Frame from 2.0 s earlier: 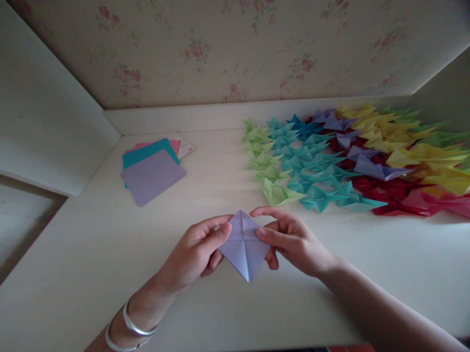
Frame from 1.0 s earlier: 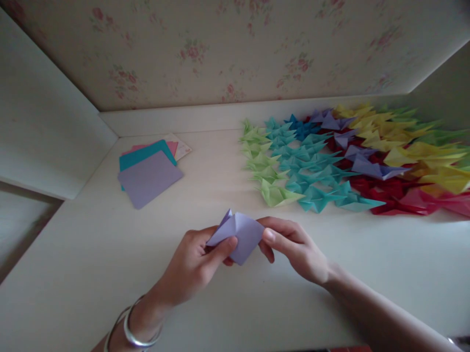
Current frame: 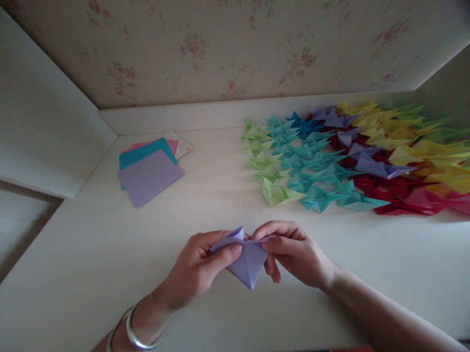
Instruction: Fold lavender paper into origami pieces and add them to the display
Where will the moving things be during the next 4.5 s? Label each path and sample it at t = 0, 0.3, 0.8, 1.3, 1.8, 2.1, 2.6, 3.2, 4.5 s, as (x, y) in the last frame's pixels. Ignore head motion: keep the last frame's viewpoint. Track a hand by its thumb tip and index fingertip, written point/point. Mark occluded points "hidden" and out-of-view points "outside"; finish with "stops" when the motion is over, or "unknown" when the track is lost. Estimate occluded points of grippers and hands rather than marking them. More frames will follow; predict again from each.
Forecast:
folded lavender origami paper: (248, 257) (245, 256) (249, 260) (253, 271) (249, 266) (248, 265) (244, 250) (246, 246) (247, 246)
left hand: (241, 246)/(251, 244) (243, 245)/(246, 257) (242, 258)/(250, 246) (244, 272)/(255, 259) (245, 249)/(254, 239) (248, 249)/(255, 249) (240, 242)/(248, 234) (236, 237)/(243, 225) (237, 241)/(245, 238)
right hand: (262, 242)/(252, 242) (253, 242)/(246, 246) (259, 246)/(252, 245) (266, 250)/(262, 254) (267, 252)/(262, 254) (265, 252)/(260, 254) (247, 239)/(240, 237) (252, 233)/(250, 247) (249, 238)/(244, 243)

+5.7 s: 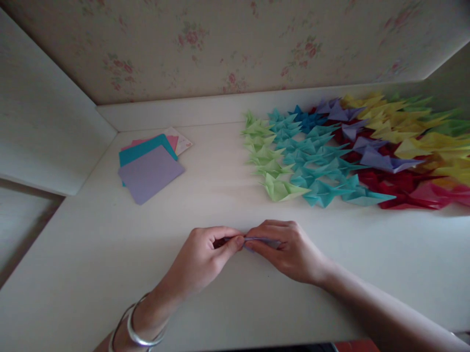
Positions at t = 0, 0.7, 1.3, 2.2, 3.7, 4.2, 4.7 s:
folded lavender origami paper: (250, 242) (249, 249) (245, 243) (246, 244) (241, 225) (246, 228) (249, 233)
left hand: (246, 240)/(253, 240) (243, 245)/(249, 253) (241, 239)/(247, 239) (239, 239)/(245, 244) (231, 223)/(232, 216) (248, 241)/(251, 224) (251, 246)/(256, 228)
right hand: (249, 242)/(242, 245) (249, 243)/(242, 252) (250, 238)/(246, 240) (256, 230)/(252, 243) (256, 224)/(246, 219) (254, 240)/(248, 221) (253, 237)/(248, 229)

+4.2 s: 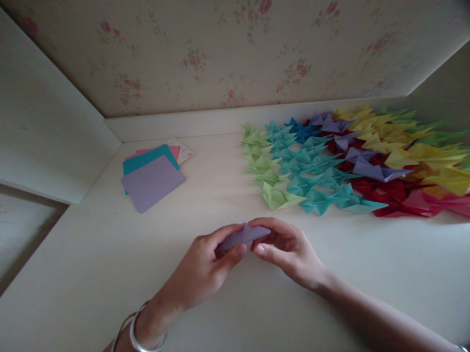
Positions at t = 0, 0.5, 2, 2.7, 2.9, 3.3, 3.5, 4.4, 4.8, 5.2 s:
folded lavender origami paper: (245, 236) (247, 240) (237, 233) (238, 232) (238, 231) (237, 225) (236, 225) (237, 235) (237, 251) (228, 248)
left hand: (247, 248)/(249, 231) (249, 253)/(254, 235) (243, 242)/(245, 214) (241, 238)/(242, 211) (238, 235)/(238, 209) (235, 238)/(241, 210) (233, 240)/(241, 212) (241, 242)/(246, 218) (234, 228)/(234, 216) (228, 226)/(224, 222)
right hand: (252, 247)/(246, 228) (251, 244)/(247, 236) (240, 230)/(231, 219) (241, 228)/(232, 212) (242, 228)/(233, 212) (241, 230)/(232, 212) (242, 230)/(231, 212) (248, 231)/(235, 225) (245, 239)/(232, 243) (245, 244)/(223, 236)

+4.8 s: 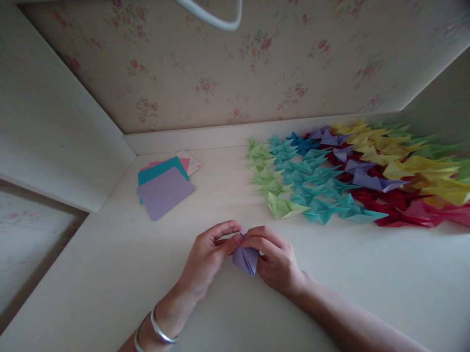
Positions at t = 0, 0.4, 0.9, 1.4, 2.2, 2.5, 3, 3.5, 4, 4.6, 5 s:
folded lavender origami paper: (246, 257) (237, 255) (240, 241) (238, 238) (244, 225) (246, 225) (246, 230) (245, 227) (244, 235) stops
left hand: (242, 235)/(242, 224) (236, 234)/(232, 229) (239, 231)/(237, 223) (234, 227)/(238, 243) (238, 236)/(238, 224) (238, 238)/(243, 222) (238, 236)/(242, 227) (238, 237)/(240, 224) (234, 235)/(240, 228) stops
right hand: (252, 246)/(241, 249) (252, 251)/(233, 243) (243, 229)/(241, 240) (238, 237)/(236, 228) (244, 232)/(242, 212) (246, 233)/(242, 208) (251, 238)/(241, 219) (246, 243)/(242, 218) (243, 254)/(238, 229) (253, 234)/(248, 234) (251, 230)/(250, 232)

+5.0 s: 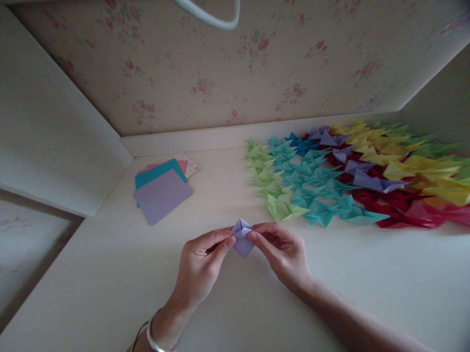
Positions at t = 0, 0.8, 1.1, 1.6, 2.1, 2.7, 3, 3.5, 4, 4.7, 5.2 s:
folded lavender origami paper: (243, 239) (235, 254) (234, 253) (236, 242) (241, 239) (238, 238) (238, 245) (244, 254) (241, 246) stops
left hand: (235, 239)/(238, 232) (234, 234)/(236, 234) (231, 233)/(233, 228) (228, 228)/(239, 235) (236, 241)/(235, 251) (234, 238)/(236, 248) (240, 245)/(245, 253) (237, 253)/(240, 254) (237, 242)/(242, 232) (234, 242)/(234, 261) (232, 237)/(235, 253)
right hand: (250, 234)/(250, 236) (241, 243)/(240, 247) (242, 242)/(234, 238) (248, 241)/(237, 239) (243, 242)/(242, 248) (242, 243)/(236, 244) (245, 244)/(239, 251) (253, 247)/(250, 246) (244, 239)/(242, 237) (240, 243)/(237, 238) (242, 235)/(239, 248)

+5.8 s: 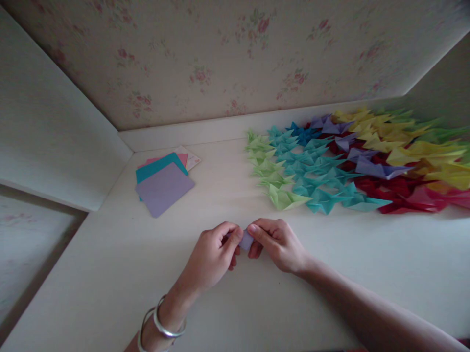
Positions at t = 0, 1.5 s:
left hand: (243, 229)/(242, 244) (240, 231)/(245, 233)
right hand: (247, 224)/(248, 246) (250, 227)/(245, 233)

